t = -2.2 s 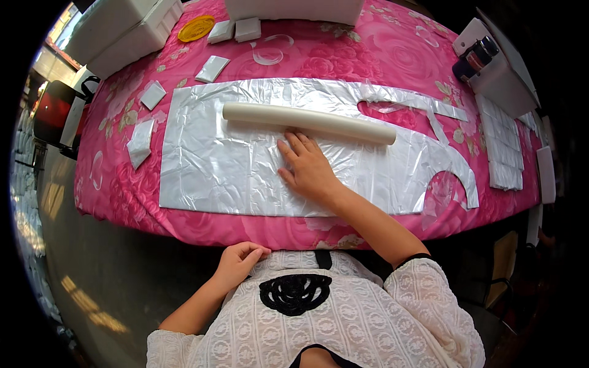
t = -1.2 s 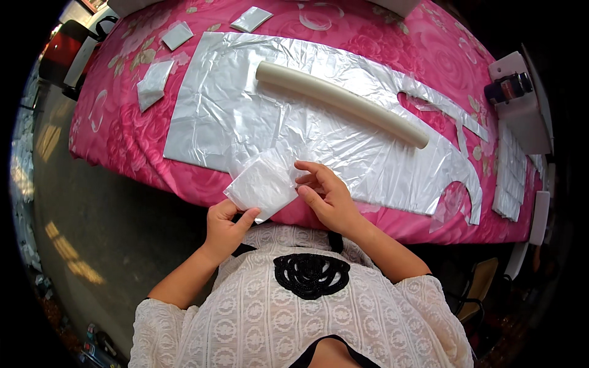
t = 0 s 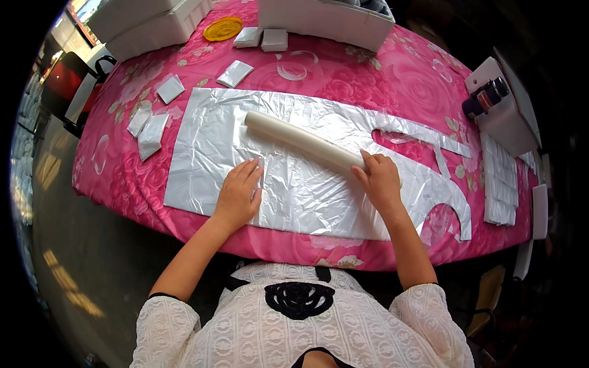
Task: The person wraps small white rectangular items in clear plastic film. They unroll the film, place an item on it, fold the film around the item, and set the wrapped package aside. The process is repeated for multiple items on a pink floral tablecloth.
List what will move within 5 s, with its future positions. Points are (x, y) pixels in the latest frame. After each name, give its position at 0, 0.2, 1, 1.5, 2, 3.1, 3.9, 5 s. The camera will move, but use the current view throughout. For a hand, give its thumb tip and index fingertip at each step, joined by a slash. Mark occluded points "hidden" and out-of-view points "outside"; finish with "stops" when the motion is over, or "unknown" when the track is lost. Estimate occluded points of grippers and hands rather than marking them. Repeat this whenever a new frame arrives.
white plastic tube: (311, 144) (306, 173) (333, 182) (336, 183) (347, 184) (308, 179) (335, 188) (341, 189)
thin translucent plastic apron sheet: (308, 170) (308, 170) (308, 162) (310, 163) (298, 169) (290, 179) (300, 183) (287, 170)
left hand: (261, 192)/(262, 169) (291, 205)/(285, 170) (342, 221)/(344, 183) (342, 223)/(344, 184) (328, 201)/(331, 202) (248, 181)/(249, 182) (276, 200)/(269, 183) (327, 208)/(328, 174)
right hand: (353, 170)/(363, 152) (332, 208)/(335, 191) (440, 182)/(444, 174) (434, 187)/(436, 187) (333, 242)/(331, 222) (310, 254)/(332, 246) (326, 262)/(347, 239) (326, 261)/(348, 237)

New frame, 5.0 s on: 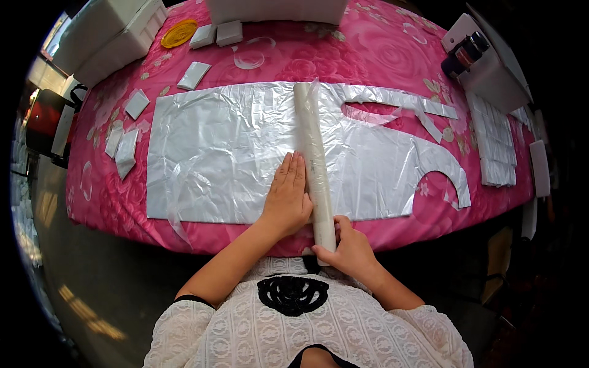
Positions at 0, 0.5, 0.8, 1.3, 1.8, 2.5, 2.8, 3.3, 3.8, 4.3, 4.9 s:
white plastic tube: (316, 172) (314, 171) (313, 171) (313, 171) (313, 171) (304, 172) (286, 174) (229, 181) (185, 180) (224, 148) (268, 129)
thin translucent plastic apron sheet: (262, 161) (263, 160) (262, 157) (266, 150) (267, 154) (262, 163) (253, 165) (217, 171) (182, 166) (221, 120) (276, 99)
left hand: (306, 193)/(301, 158) (301, 194)/(297, 161) (301, 194)/(297, 161) (263, 168)/(251, 145) (253, 186)/(256, 177) (227, 226)/(226, 222) (222, 213)/(214, 202) (206, 236)/(198, 215) (211, 262)/(190, 245) (231, 275)/(243, 243) (271, 248)/(261, 232)
right hand: (313, 250)/(334, 220) (307, 152)/(313, 146) (301, 90)/(308, 80) (238, 218)/(221, 171) (258, 246)/(238, 205) (315, 230)/(305, 200) (277, 238)/(265, 205) (247, 222)/(225, 198) (171, 226)/(158, 206) (209, 181)/(204, 136) (240, 191)/(224, 142)

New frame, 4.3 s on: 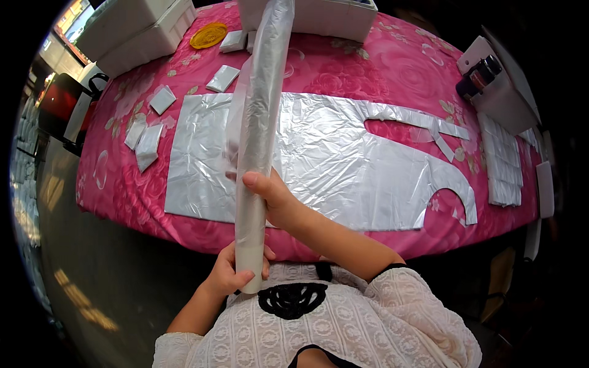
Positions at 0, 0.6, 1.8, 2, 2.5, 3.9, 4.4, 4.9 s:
white plastic tube: (257, 152) (301, 138) (286, 157) (267, 155) (240, 154) (291, 149) (293, 152) (277, 166)
thin translucent plastic apron sheet: (258, 124) (311, 110) (298, 129) (277, 128) (255, 136) (297, 131) (300, 125) (282, 146)
left hand: (252, 274)/(264, 245) (292, 252)/(282, 236) (261, 280)/(276, 273) (256, 268)/(270, 259) (255, 261)/(272, 239) (246, 240)/(284, 233) (248, 212)/(284, 226) (266, 218)/(272, 223)
right hand: (244, 180)/(236, 138) (280, 191)/(259, 146) (302, 225)/(258, 185) (276, 205)/(271, 185) (266, 234)/(273, 229) (284, 242)/(270, 229) (277, 243)/(269, 228) (298, 190)/(307, 163)

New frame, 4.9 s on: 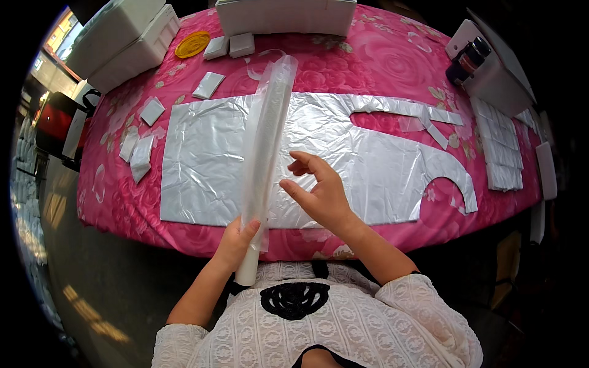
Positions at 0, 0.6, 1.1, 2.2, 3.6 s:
white plastic tube: (263, 167) (272, 213) (272, 216) (291, 215) (357, 139)
thin translucent plastic apron sheet: (267, 147) (283, 194) (285, 193) (325, 176) (318, 185)
left hand: (256, 220)/(264, 224) (265, 255)/(260, 247) (265, 257)/(260, 249) (253, 224)/(261, 199) (315, 260)/(321, 221)
right hand: (282, 189)/(290, 162) (290, 168)/(292, 150) (317, 136)/(318, 137) (354, 118)/(356, 116) (370, 162)/(368, 137)

